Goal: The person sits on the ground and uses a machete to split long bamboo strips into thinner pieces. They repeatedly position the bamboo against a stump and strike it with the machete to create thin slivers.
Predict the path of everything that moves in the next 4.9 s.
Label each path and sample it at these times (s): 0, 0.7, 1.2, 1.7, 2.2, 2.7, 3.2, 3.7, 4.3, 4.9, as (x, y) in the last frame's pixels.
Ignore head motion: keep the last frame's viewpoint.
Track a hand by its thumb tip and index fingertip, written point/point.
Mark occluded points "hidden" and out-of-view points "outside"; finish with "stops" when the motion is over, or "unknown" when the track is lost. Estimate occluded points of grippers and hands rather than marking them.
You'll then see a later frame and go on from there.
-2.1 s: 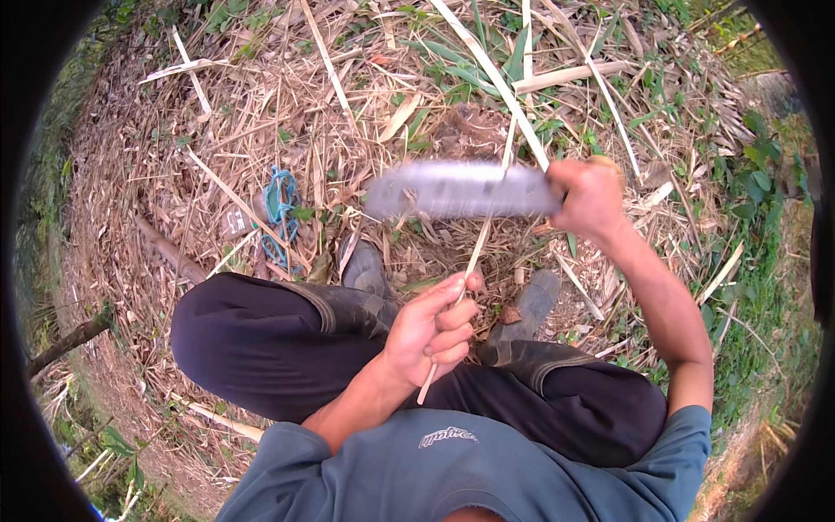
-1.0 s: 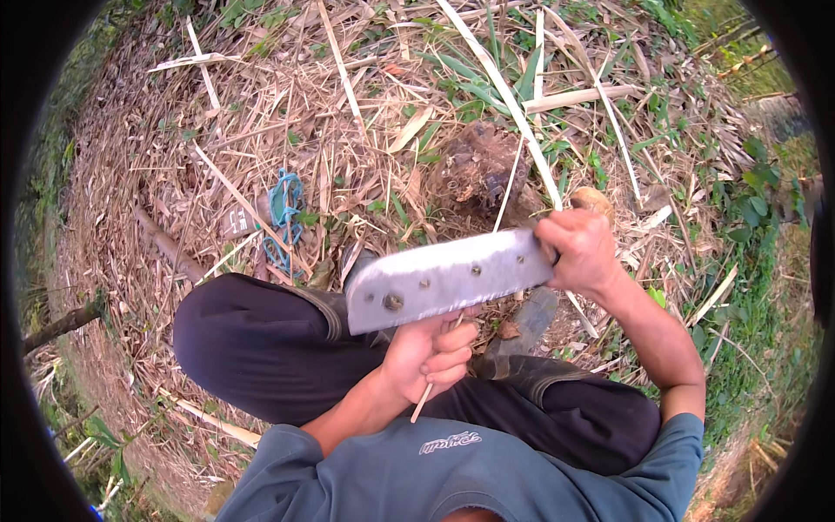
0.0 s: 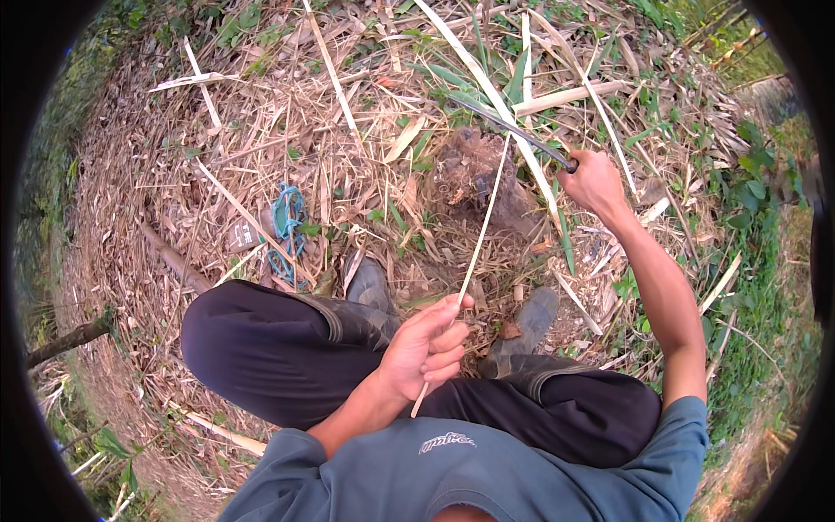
machete with holes in the blade: (524, 136) (467, 238) (462, 273) (500, 161) (473, 245) (512, 153) (485, 244) (506, 167) (482, 245) (501, 174)
thin bamboo sliver: (475, 258) (466, 269) (482, 235) (477, 263) (473, 282) (476, 263) (481, 286) (482, 278) (473, 286) (462, 280)
left hand: (446, 302)/(466, 311) (455, 287)/(469, 295) (459, 299)/(471, 306) (460, 299)/(471, 309) (461, 301)/(474, 313) (462, 303)/(477, 315) (475, 311)/(486, 323) (469, 308)/(480, 322) (455, 318)/(462, 329) (436, 329)/(443, 341)
right hand: (568, 173)/(572, 168) (539, 250)/(539, 235) (538, 250)/(539, 241) (563, 193)/(565, 184) (535, 223)/(539, 219) (559, 182)/(564, 181) (542, 232)/(544, 219) (553, 186)/(558, 181) (544, 224)/(547, 217) (554, 200)/(558, 193)

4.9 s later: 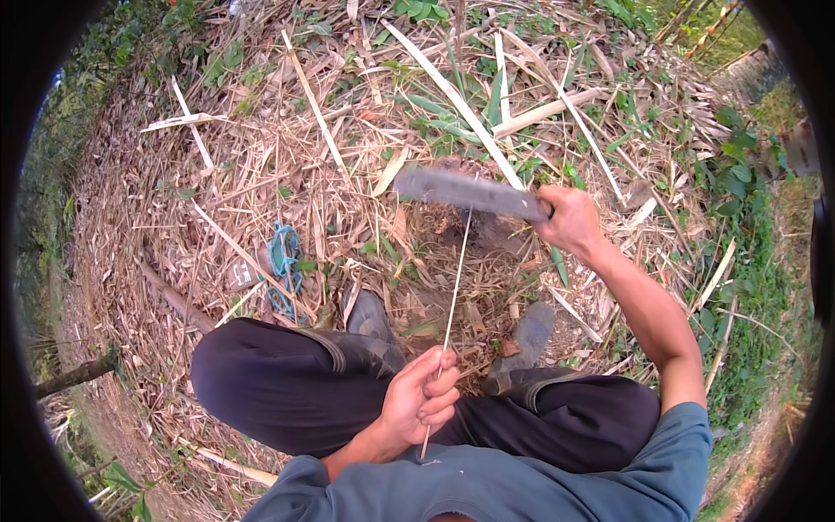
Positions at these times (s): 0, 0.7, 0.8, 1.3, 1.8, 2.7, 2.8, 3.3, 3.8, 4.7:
machete with holes in the blade: (485, 196) (462, 206) (479, 186) (541, 165) (483, 169) (462, 201) (450, 247) (452, 230) (466, 183) (555, 169)
thin bamboo sliver: (454, 303) (433, 301) (413, 297) (423, 286) (444, 303) (450, 307) (449, 307) (448, 304) (448, 299) (259, 165)
left hand: (433, 351)/(441, 362) (420, 352)/(432, 363) (410, 346)/(425, 355) (421, 340)/(435, 345) (437, 350)/(448, 352) (440, 358)/(438, 339) (440, 361)/(438, 340) (437, 355)/(436, 334) (440, 357)/(440, 335) (245, 149)/(277, 137)
right hand: (540, 215)/(543, 208) (532, 218)/(532, 208) (533, 219)/(535, 215) (553, 220)/(553, 221) (524, 219)/(527, 214) (536, 220)/(531, 207) (533, 233)/(527, 221) (527, 238)/(523, 221) (536, 202)/(536, 190) (570, 195)/(581, 204)

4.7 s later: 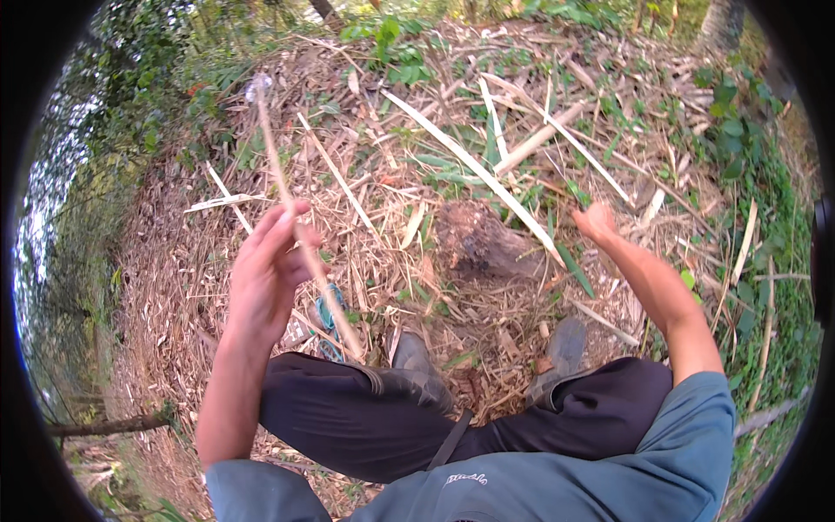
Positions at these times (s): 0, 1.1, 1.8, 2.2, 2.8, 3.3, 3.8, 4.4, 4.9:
machete with holes in the blade: (558, 192) (567, 200) (567, 200) (567, 200) (567, 200) (567, 200) (567, 200) (595, 196) (612, 304)
thin bamboo sliver: (295, 224) (480, 162) (500, 168) (461, 169) (556, 145) (611, 203) (618, 185) (579, 231) (672, 228)
left hand: (284, 214)/(305, 205) (384, 131)/(396, 113) (394, 129)/(399, 119) (344, 149)/(346, 136) (436, 151)/(438, 138) (486, 203)/(497, 190) (547, 247)/(540, 267) (540, 306)/(541, 325) (601, 317)/(597, 342)
right hand: (575, 212)/(590, 218) (612, 227)/(618, 260) (609, 215)/(621, 246) (594, 217)/(603, 239) (655, 179)/(663, 180) (720, 217)/(723, 213) (673, 184)/(679, 176) (614, 235)/(620, 232) (659, 334)/(680, 322)

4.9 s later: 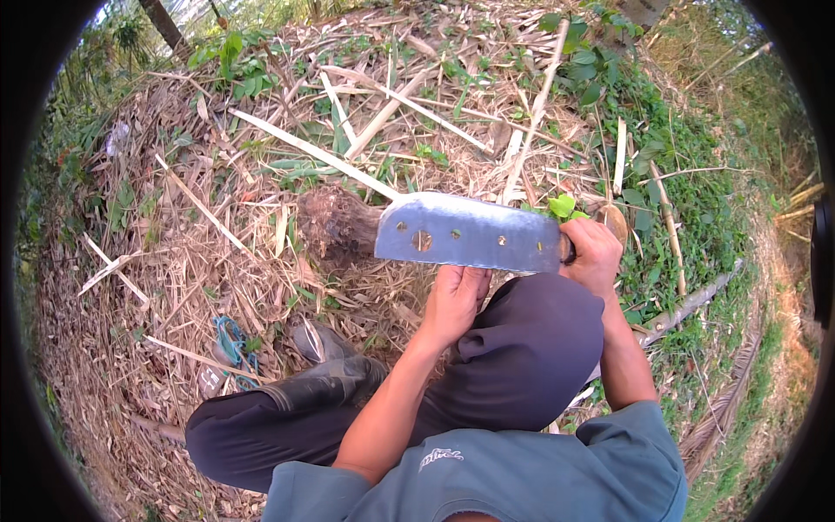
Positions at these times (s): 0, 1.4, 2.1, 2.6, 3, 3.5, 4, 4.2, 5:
machete with holes in the blade: (485, 238) (479, 214) (445, 260) (464, 237) (463, 223) (445, 255) (477, 212) (465, 215) (533, 166)
thin bamboo sliver: (524, 150) (415, 331) (483, 146) (439, 302) (396, 283) (486, 139) (448, 292) (432, 251) (294, 263)
left hand: (479, 254)/(486, 279) (385, 432)/(387, 430) (458, 257)/(463, 275) (401, 417)/(409, 433) (380, 402)/(395, 415) (459, 257)/(463, 281) (408, 408)/(418, 416) (403, 356)/(417, 355) (304, 275)/(316, 270)
right hand: (548, 251)/(565, 233) (536, 238)/(552, 229) (516, 243)/(529, 229) (528, 239)/(541, 227) (524, 240)/(540, 227) (522, 240)/(529, 228) (528, 241)/(544, 227) (522, 240)/(535, 229) (519, 229)/(518, 242)

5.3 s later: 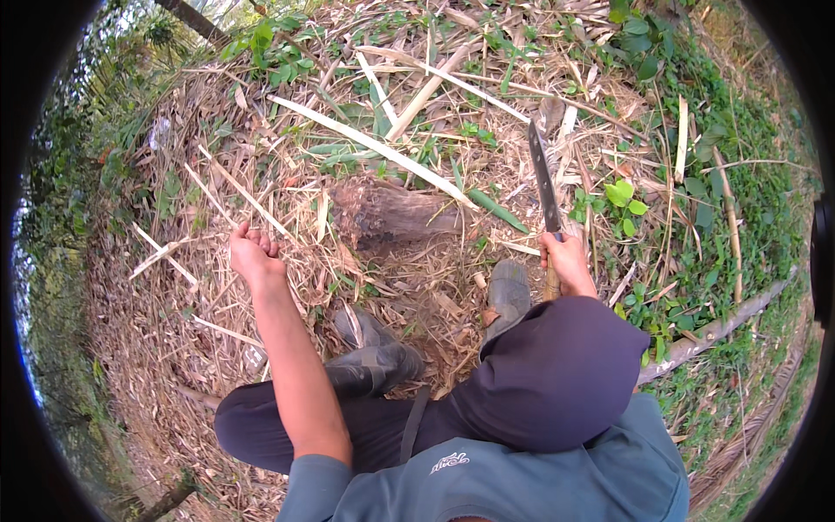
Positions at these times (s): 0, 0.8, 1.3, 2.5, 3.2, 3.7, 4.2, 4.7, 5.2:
machete with holes in the blade: (545, 189) (514, 217) (503, 212) (503, 212) (499, 204) (532, 177) (342, 61) (350, 174) (346, 169)
wide flat bamboo strip: (478, 91) (478, 91) (478, 91) (352, 133) (202, 154) (215, 162) (264, 260) (341, 266) (346, 271)
left hand: (244, 228)/(250, 221) (317, 167)/(325, 164) (370, 176)/(370, 176) (282, 137)/(299, 128) (158, 196)/(163, 170) (171, 189)/(171, 176) (237, 297)/(232, 294) (314, 307)/(318, 304) (320, 290)/(308, 295)
right hand: (542, 236)/(542, 245) (502, 253)/(514, 258) (531, 171)/(535, 175) (477, 206)/(476, 208) (489, 251)/(506, 234) (535, 226)/(546, 219) (425, 133)/(417, 113) (425, 209)/(421, 185) (414, 201)/(409, 177)

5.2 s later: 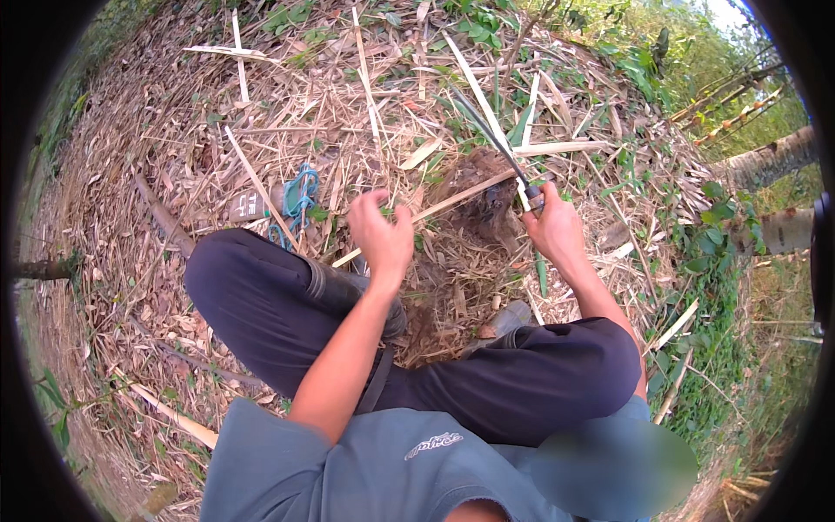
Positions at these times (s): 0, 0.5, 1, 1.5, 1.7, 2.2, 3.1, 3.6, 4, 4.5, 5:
machete with holes in the blade: (498, 146) (515, 146) (522, 125) (515, 152) (521, 148) (528, 145) (554, 180) (566, 197) (538, 159) (550, 122) (509, 143)
wide flat bamboo strip: (428, 211) (419, 205) (412, 203) (409, 206) (404, 197) (401, 206) (406, 211) stops
left hand: (398, 206)/(379, 200) (443, 195)/(431, 203) (450, 182)/(433, 197) (459, 179)/(439, 195) (454, 184)/(436, 188) (441, 182)/(423, 201) (453, 188)/(434, 213) (461, 197)/(438, 201) (445, 195)/(434, 202) stops
right hand: (530, 212)/(540, 194) (538, 218)/(550, 202) (547, 203)/(553, 191) (537, 216)/(547, 204) (544, 217)/(546, 213) (545, 221)/(552, 213) (573, 200)/(576, 190) (563, 268)/(563, 265) (548, 236)/(551, 233) (551, 203)/(557, 198) (531, 209)/(535, 199)

